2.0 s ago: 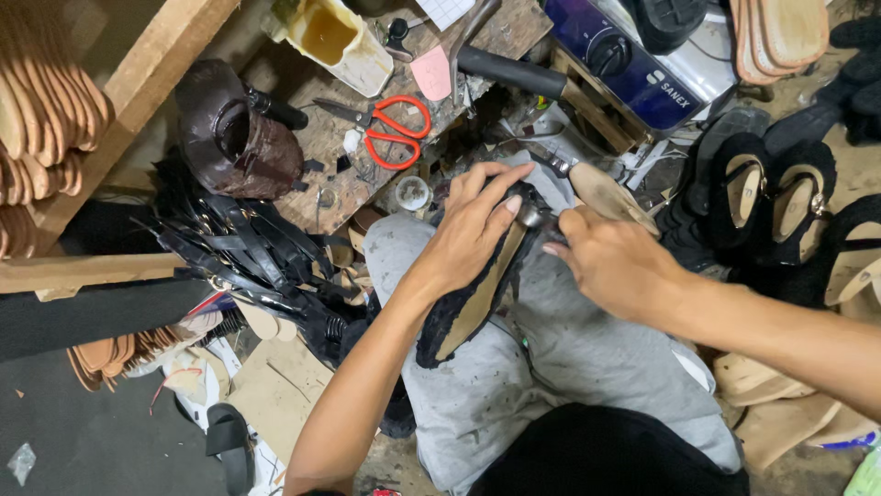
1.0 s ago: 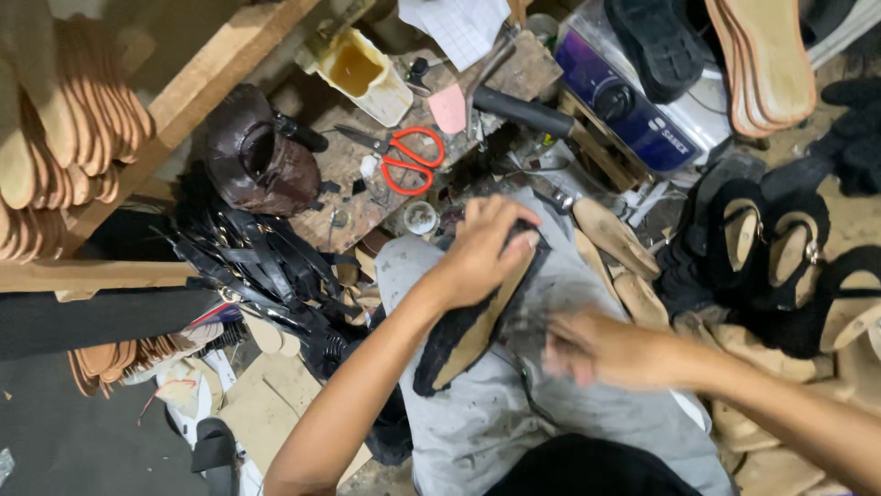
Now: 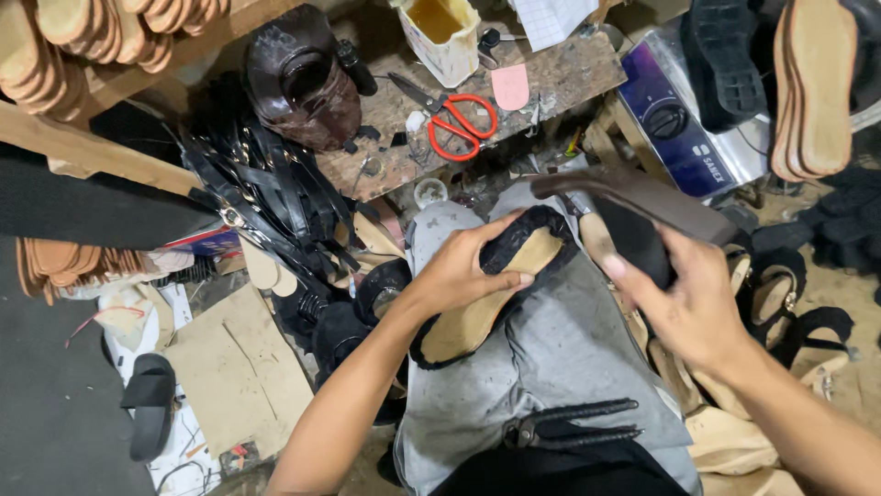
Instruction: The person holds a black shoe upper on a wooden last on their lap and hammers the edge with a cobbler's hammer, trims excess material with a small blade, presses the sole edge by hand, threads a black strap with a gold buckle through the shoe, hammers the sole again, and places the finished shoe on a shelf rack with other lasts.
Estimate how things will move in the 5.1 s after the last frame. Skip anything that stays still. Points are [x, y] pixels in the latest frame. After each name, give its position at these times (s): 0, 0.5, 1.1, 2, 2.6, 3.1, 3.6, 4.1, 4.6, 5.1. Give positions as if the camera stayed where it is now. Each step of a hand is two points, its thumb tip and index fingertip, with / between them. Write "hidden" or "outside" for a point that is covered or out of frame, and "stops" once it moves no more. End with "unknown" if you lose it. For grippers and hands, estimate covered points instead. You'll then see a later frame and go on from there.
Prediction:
black shoe upper on wooden last: [493, 289] [493, 292] [487, 289] [490, 291] [486, 292] [502, 283] [499, 282] [499, 278] [487, 268] [517, 247]
cobbler's hammer with black grip: [636, 227] [661, 312] [614, 267] [719, 323] [590, 274] [577, 299] [574, 322] [540, 336] [578, 339] [596, 294]
left hand: [528, 284]/[525, 211] [528, 283]/[527, 213] [525, 276]/[521, 210] [524, 280]/[518, 213] [523, 282]/[518, 207] [489, 337]/[462, 268] [475, 342]/[450, 288] [477, 341]/[452, 288] [461, 329]/[436, 276] [476, 304]/[463, 249]
right hand: [618, 269]/[627, 234] [616, 315]/[614, 293] [595, 292]/[602, 282] [652, 337]/[656, 307] [584, 307]/[595, 288] [570, 321]/[583, 300] [562, 332]/[573, 313] [548, 351]/[550, 323] [559, 358]/[567, 338] [569, 323]/[574, 316]

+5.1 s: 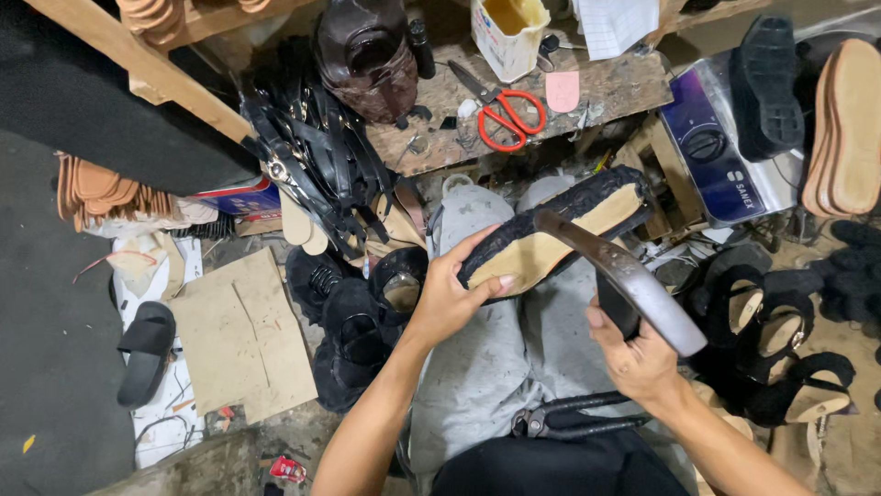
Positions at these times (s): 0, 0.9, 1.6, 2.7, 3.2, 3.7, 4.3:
black shoe upper on wooden last: [553, 234] [551, 237] [546, 237] [531, 239] [526, 237] [524, 237] [531, 251]
cobbler's hammer with black grip: [622, 289] [645, 344] [601, 322] [726, 241] [672, 240] [662, 148] [630, 99]
left hand: [505, 282]/[499, 230] [506, 287]/[498, 236] [498, 287]/[489, 236] [485, 284]/[478, 238] [480, 281]/[473, 237] [441, 281]/[459, 231] [449, 272]/[461, 238]
right hand: [592, 314]/[597, 309] [602, 350]/[610, 325] [569, 323]/[575, 303] [679, 252]/[677, 240] [663, 258]/[658, 250] [651, 155]/[673, 151] [608, 129]/[608, 114]

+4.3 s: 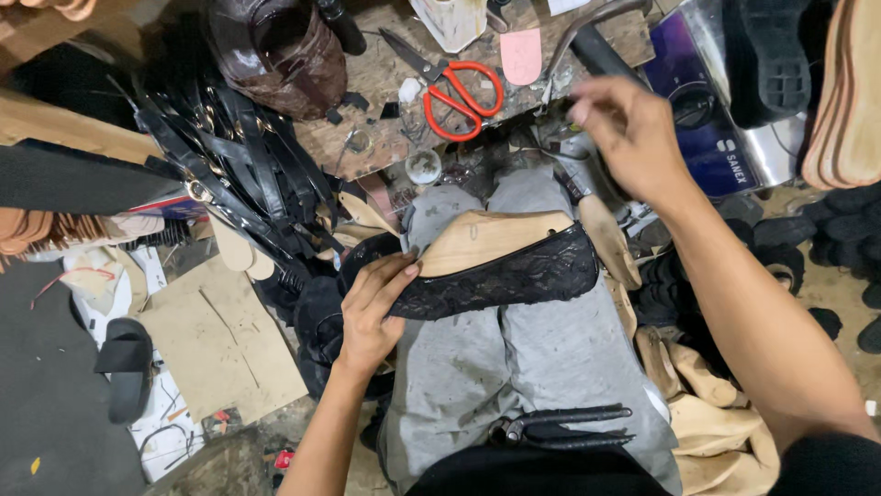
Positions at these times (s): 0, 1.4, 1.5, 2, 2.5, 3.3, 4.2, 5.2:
black shoe upper on wooden last: [496, 265] [489, 233] [490, 239] [488, 259] [449, 223] [419, 243] [475, 171] [447, 273]
black-handled lasting pincers: [556, 428] [556, 428] [556, 428] [556, 428] [556, 428] [556, 428] [528, 431] [546, 401]
left hand: [407, 295]/[414, 262] [422, 288]/[415, 235] [420, 289]/[413, 239] [397, 280]/[364, 239] [390, 230]/[483, 217] [367, 245]/[437, 222] [461, 259]/[398, 179] [428, 303]/[366, 259]
right hand: [574, 112]/[574, 90] [561, 252]/[556, 190] [560, 260]/[556, 194] [566, 266]/[547, 242] [557, 279]/[553, 264] [557, 270]/[551, 263] [524, 405]/[516, 384] [542, 399]/[541, 398]

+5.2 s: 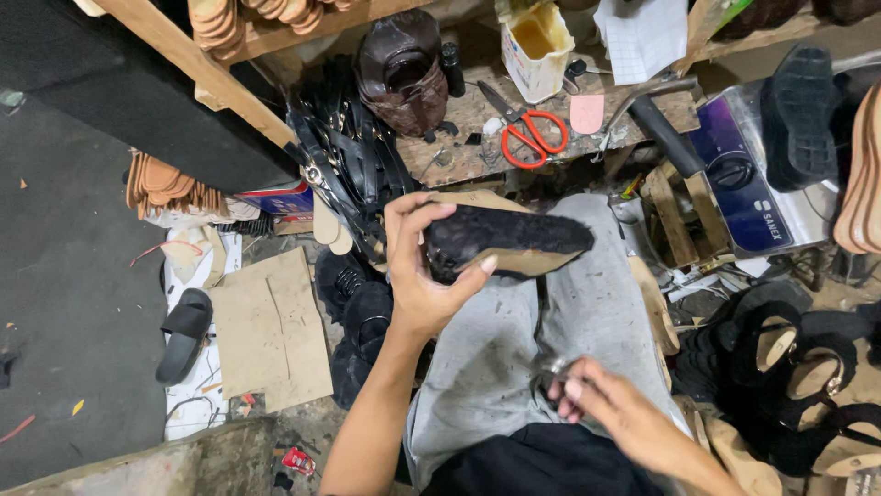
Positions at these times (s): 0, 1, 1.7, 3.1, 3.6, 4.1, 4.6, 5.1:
black shoe upper on wooden last: [507, 238] [505, 252] [497, 231] [492, 270] [485, 295] [481, 290] [480, 294] [484, 300]
black-handled lasting pincers: [571, 389] [562, 316] [530, 280] [528, 295] [506, 319] [499, 314] [498, 325] [497, 336]
left hand: [486, 264]/[448, 212] [454, 200]/[483, 210] [439, 160]/[468, 195] [461, 267]/[471, 231] [459, 309]/[470, 276] [457, 314]/[461, 275] [462, 320]/[463, 284] [464, 327]/[468, 293]
right hand: [567, 394]/[566, 396] [553, 336]/[545, 329] [517, 284]/[523, 281] [552, 324]/[549, 299] [560, 340]/[537, 311] [534, 334]/[527, 311] [524, 345]/[527, 324] [525, 353]/[525, 336]

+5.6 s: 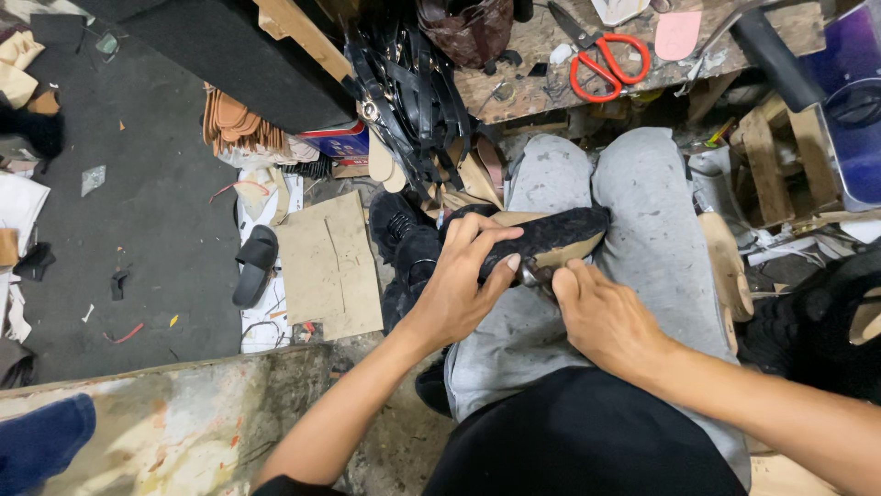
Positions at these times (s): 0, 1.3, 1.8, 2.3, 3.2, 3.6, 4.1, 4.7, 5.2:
black shoe upper on wooden last: [540, 238] [580, 186] [580, 189] [585, 188] [584, 185] [588, 178] [590, 176] stops
black-handled lasting pincers: [544, 282] [583, 272] [569, 269] [574, 268] [583, 253] [585, 242] [596, 231] [613, 218] [623, 203]
left hand: [512, 266]/[519, 231] [527, 256]/[529, 210] [527, 259]/[535, 211] [530, 249]/[540, 202] [544, 235]/[546, 188] [550, 231]/[554, 181] [561, 217]/[567, 163] [574, 201]/[581, 144] [584, 195]/[586, 136]
right hand: [565, 298]/[568, 287] [603, 296]/[598, 277] [584, 285]/[589, 276] [596, 280]/[597, 269] [598, 266]/[607, 256] [607, 259]/[614, 250] [618, 252]/[624, 240] [636, 238]/[640, 231] [651, 228]/[657, 216]

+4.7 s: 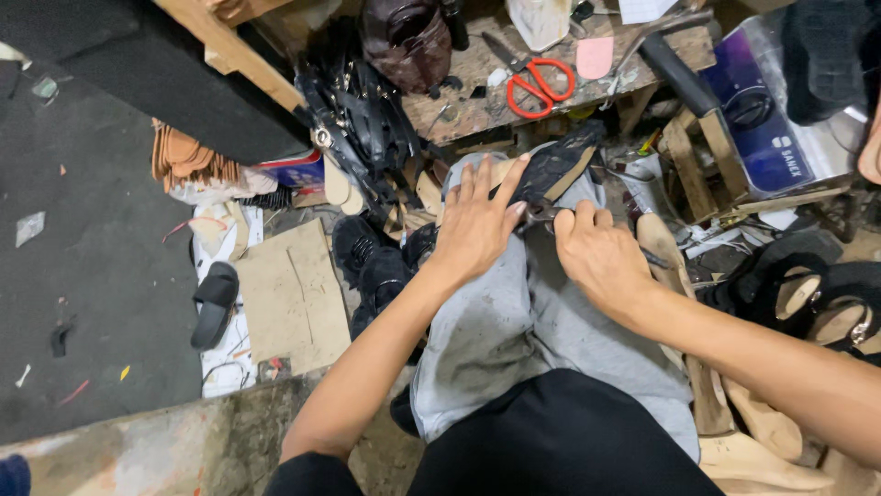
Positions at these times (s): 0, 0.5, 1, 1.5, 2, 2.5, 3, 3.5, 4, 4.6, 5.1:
black shoe upper on wooden last: [534, 179] [533, 178] [536, 177] [538, 182] [529, 199] [549, 200] [566, 191] [558, 195] [546, 196] [550, 190] [553, 192]
cobbler's hammer with black grip: [669, 66] [669, 66] [669, 66] [669, 66] [669, 66] [669, 66] [712, 217] [703, 259] [675, 233] [595, 234] [540, 218]
black-handled lasting pincers: [557, 220] [564, 207] [577, 194] [587, 213] [586, 376] stops
left hand: [521, 208]/[520, 155] [529, 201]/[524, 147] [538, 187]/[536, 138] [558, 178]/[560, 143] [586, 191]/[566, 170] [565, 238]/[560, 167] [565, 209]/[575, 171] [568, 211]/[575, 176] [442, 183]/[479, 181] [434, 189]/[479, 184] [458, 186]/[473, 172]
right hand: [580, 237]/[582, 230] [591, 226]/[595, 215] [598, 220]/[607, 206] [593, 247]/[603, 233] [664, 122]/[668, 112] [662, 97]/[688, 62] [680, 222]/[683, 228] [625, 239]/[634, 228] [618, 245]/[628, 226] [550, 250]/[558, 244] [526, 240]/[538, 235]

